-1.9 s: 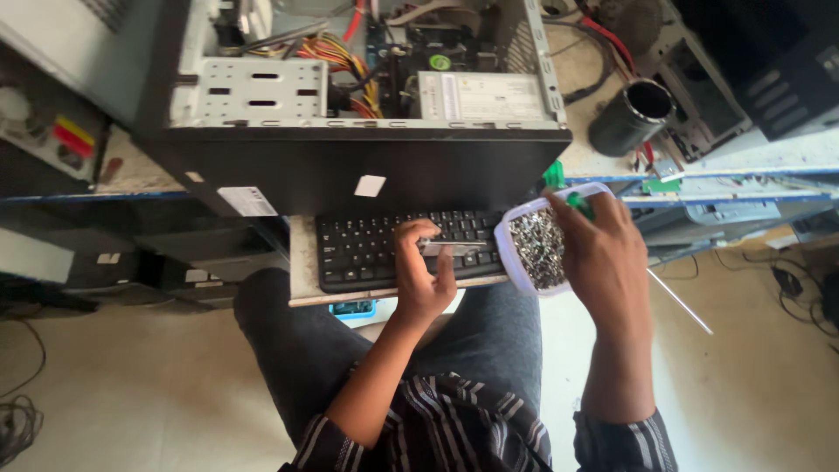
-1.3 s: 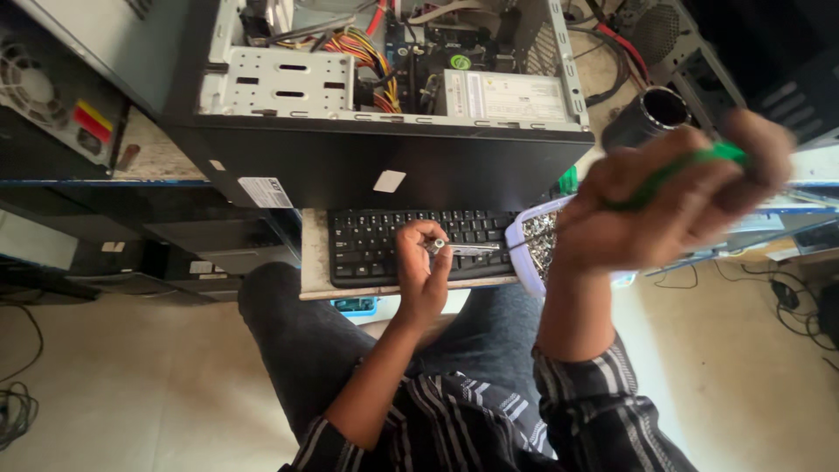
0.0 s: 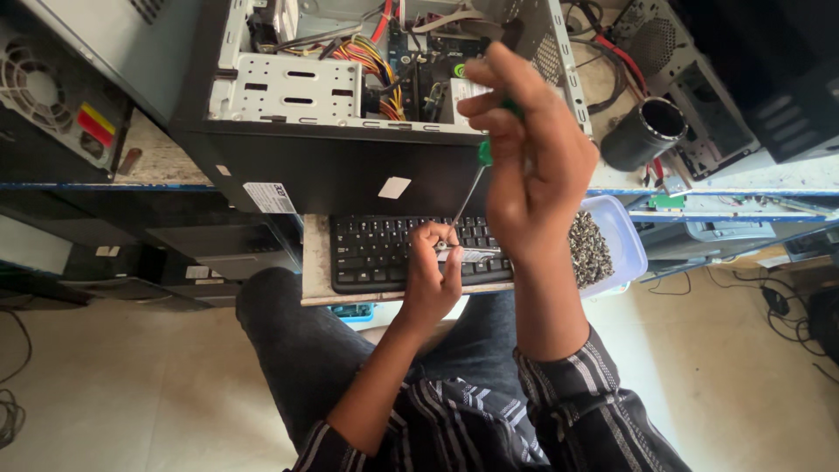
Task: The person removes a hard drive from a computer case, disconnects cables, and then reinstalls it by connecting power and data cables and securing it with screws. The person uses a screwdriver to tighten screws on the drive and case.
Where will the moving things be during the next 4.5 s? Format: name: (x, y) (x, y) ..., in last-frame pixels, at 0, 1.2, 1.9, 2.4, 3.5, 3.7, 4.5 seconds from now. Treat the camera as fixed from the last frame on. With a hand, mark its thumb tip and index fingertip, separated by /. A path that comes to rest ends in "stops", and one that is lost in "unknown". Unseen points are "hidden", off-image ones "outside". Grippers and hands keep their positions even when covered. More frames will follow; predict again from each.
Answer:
green-handled screwdriver: (482, 165) (503, 185) (510, 182) (509, 179) (510, 184) (516, 187) (436, 221)
right hand: (504, 110)/(506, 61) (536, 125)/(517, 115) (523, 136)/(516, 109) (522, 139)/(524, 109) (539, 139)/(519, 110) (518, 133)/(526, 95) (466, 145)/(479, 125)

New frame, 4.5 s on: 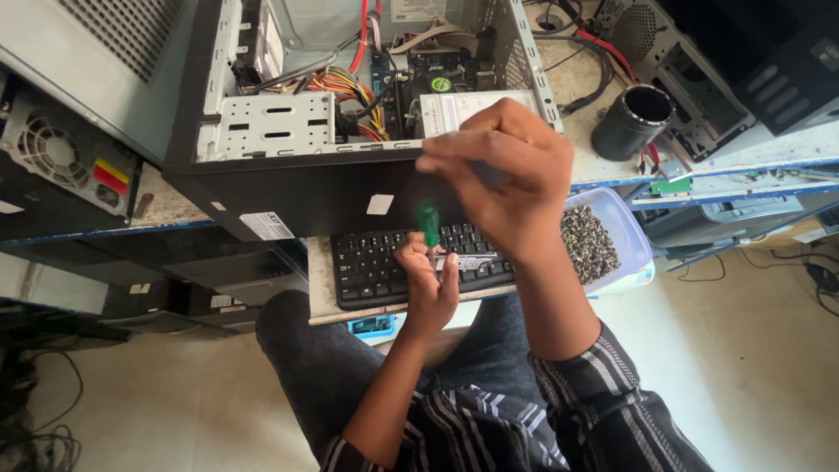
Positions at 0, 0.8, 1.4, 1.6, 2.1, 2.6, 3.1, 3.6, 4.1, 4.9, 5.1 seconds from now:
green-handled screwdriver: (430, 232) (407, 227) (397, 237) (398, 240) (391, 255) (395, 250) (408, 254) (518, 246) (537, 271) (534, 272) (527, 274)
left hand: (451, 256)/(428, 241) (450, 248)/(436, 231) (454, 251)/(443, 250) (453, 248)/(443, 246) (450, 263)/(439, 247) (446, 258)/(437, 253) (454, 253)/(448, 241) (475, 260)/(459, 247) (474, 254)/(473, 245) (444, 263)/(428, 256) (434, 274)/(411, 269)
right hand: (424, 158)/(429, 139) (487, 295)/(485, 286) (539, 269)/(528, 255) (556, 250)/(551, 230) (557, 261)/(549, 219) (542, 280)/(541, 219) (460, 290)/(472, 220) (503, 246)/(502, 241) (574, 267)/(548, 254) (571, 255)/(550, 241) (528, 275)/(525, 239)

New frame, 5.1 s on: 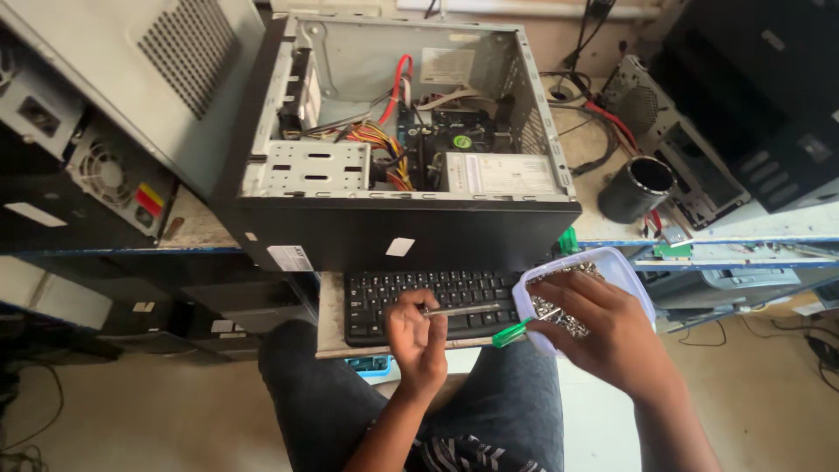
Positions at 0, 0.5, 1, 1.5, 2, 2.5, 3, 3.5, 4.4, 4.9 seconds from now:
green-handled screwdriver: (535, 323) (565, 270) stops
2.5-inch hard drive: (461, 311) (450, 199) outside (286, 13) (275, 52) (285, 72) (289, 79) stops
power cable with multicoloured wires: (372, 136) (372, 136) (372, 136) (357, 135) (368, 89) (370, 96) (368, 97) (367, 95) (364, 92) (361, 90)
left hand: (445, 318)/(423, 312) (411, 249)/(423, 218) (315, 2)/outside (282, 17)/(280, 7) (272, 53)/(271, 37) (295, 68)/(283, 47) (296, 71)/(285, 56) stops
right hand: (539, 326)/(536, 291) (461, 141)/(452, 160) (354, 84)/(329, 81) (343, 115)/(331, 109) (352, 52)/(373, 67) (354, 58)/(377, 70) (352, 58)/(374, 75) (353, 59)/(369, 77) (354, 64)/(370, 84) (353, 67)/(364, 84)

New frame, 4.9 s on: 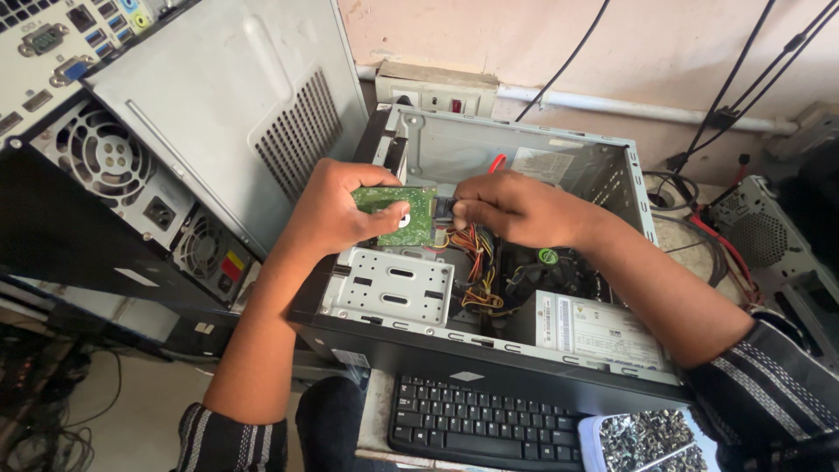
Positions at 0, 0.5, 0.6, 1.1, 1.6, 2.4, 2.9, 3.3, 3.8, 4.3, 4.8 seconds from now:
black SATA data cable: hidden hidden hidden hidden (491, 202) (481, 210) (471, 188) (463, 193) (454, 210) stops
left hand: (405, 211)/(394, 190) (405, 217)/(399, 197) (407, 217)/(399, 197) (408, 220)/(403, 201) (406, 218)/(403, 202) (408, 217)/(402, 199) (406, 216)/(399, 198) (406, 216)/(402, 198) (408, 223)/(401, 203) stops
right hand: (460, 212)/(465, 223) (449, 218)/(471, 224) (448, 220)/(470, 225) (453, 202)/(456, 212) (481, 221)/(468, 217) (491, 220)/(473, 216) (481, 195)/(467, 197) (475, 193)/(465, 192) (464, 229)/(449, 221) (456, 245)/(443, 242) (464, 230)/(450, 222)

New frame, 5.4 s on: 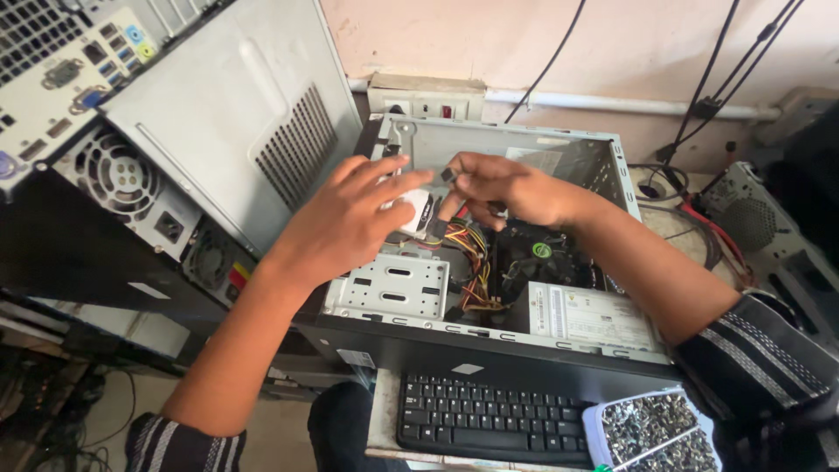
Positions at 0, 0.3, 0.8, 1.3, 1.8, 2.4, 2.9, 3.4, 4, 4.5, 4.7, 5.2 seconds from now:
2.5-inch hard drive: (400, 210) (398, 208) (391, 210) (393, 216) (397, 216) (404, 212) (425, 205) (441, 196) (456, 195) (450, 227) (446, 225) (438, 252)
black SATA data cable: (450, 176) (457, 178) (442, 216) (437, 210) (440, 209) (454, 204) (480, 195) (498, 191) (513, 188) (500, 209) (495, 208) (450, 221)
left hand: (384, 216)/(396, 215) (397, 222)/(409, 186) (408, 236)/(413, 186) (426, 241)/(414, 190) (426, 251)/(416, 184) (413, 238)/(426, 175) (411, 235)/(406, 231) (396, 235)/(400, 240) (416, 243)/(433, 238) (401, 231)/(401, 238) (395, 233)/(392, 240) (384, 215)/(401, 215)
right hand: (460, 178)/(454, 191) (465, 181)/(458, 194) (451, 221)/(442, 212) (447, 223)/(437, 216) (442, 221)/(436, 215) (439, 228)/(448, 207) (468, 212)/(479, 203) (486, 210)/(500, 198) (498, 214)/(491, 203) (493, 236)/(501, 220) (487, 233)/(487, 221) (479, 260)/(480, 245)

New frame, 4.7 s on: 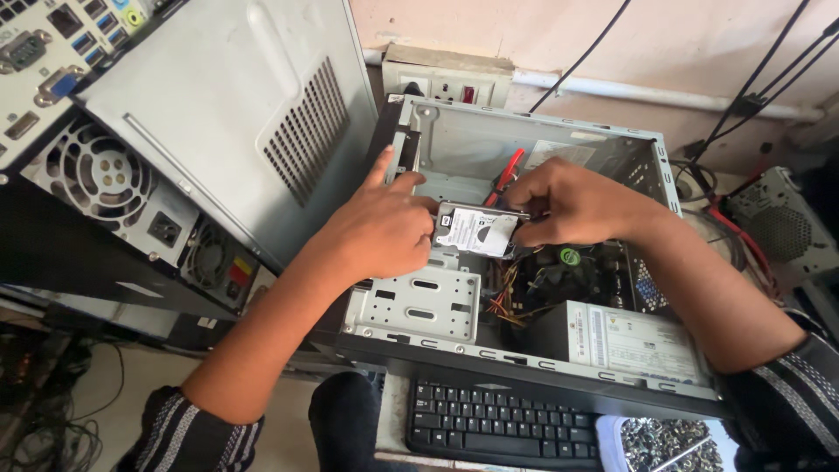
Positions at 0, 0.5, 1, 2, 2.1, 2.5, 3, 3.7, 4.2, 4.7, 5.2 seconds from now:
2.5-inch hard drive: (476, 231) (465, 259) (472, 265) (477, 266) (475, 268) (473, 271) (456, 268) (462, 270) stops
black SATA data cable: (530, 214) (478, 224) (478, 226) hidden hidden hidden (464, 227) (464, 227) hidden hidden hidden
left hand: (419, 236)/(413, 241) (409, 217)/(427, 218) (415, 224)/(424, 232) (420, 234)/(429, 238) (419, 234)/(429, 239) (422, 239)/(426, 248) (420, 243)/(411, 252) (419, 241)/(403, 254) (415, 244)/(389, 253) (414, 239)/(395, 252) (414, 237)/(399, 249)
right hand: (522, 243)/(522, 229) (511, 272)/(511, 254) (501, 283)/(507, 265) (508, 282)/(509, 265) (514, 280)/(512, 266) (488, 291)/(506, 267) (498, 286)/(471, 279) (495, 285)/(471, 272) (488, 282)/(480, 272) (494, 274)/(492, 266) (476, 267)/(487, 259)

